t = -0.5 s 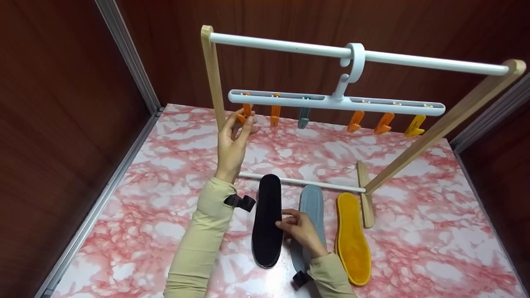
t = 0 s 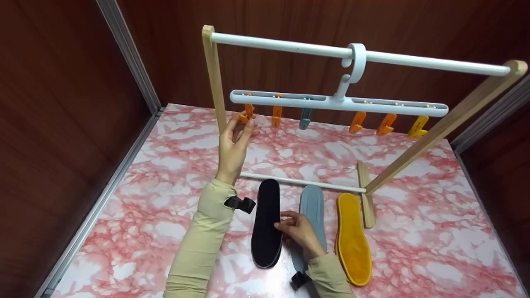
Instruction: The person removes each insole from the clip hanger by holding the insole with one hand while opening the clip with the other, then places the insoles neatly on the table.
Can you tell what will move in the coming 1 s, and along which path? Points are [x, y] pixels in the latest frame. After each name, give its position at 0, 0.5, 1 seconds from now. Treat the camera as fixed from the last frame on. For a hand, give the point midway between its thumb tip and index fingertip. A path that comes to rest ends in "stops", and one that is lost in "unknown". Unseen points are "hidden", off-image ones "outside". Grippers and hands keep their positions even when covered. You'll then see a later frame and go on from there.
left hand: [255, 116] [255, 122] [254, 132]

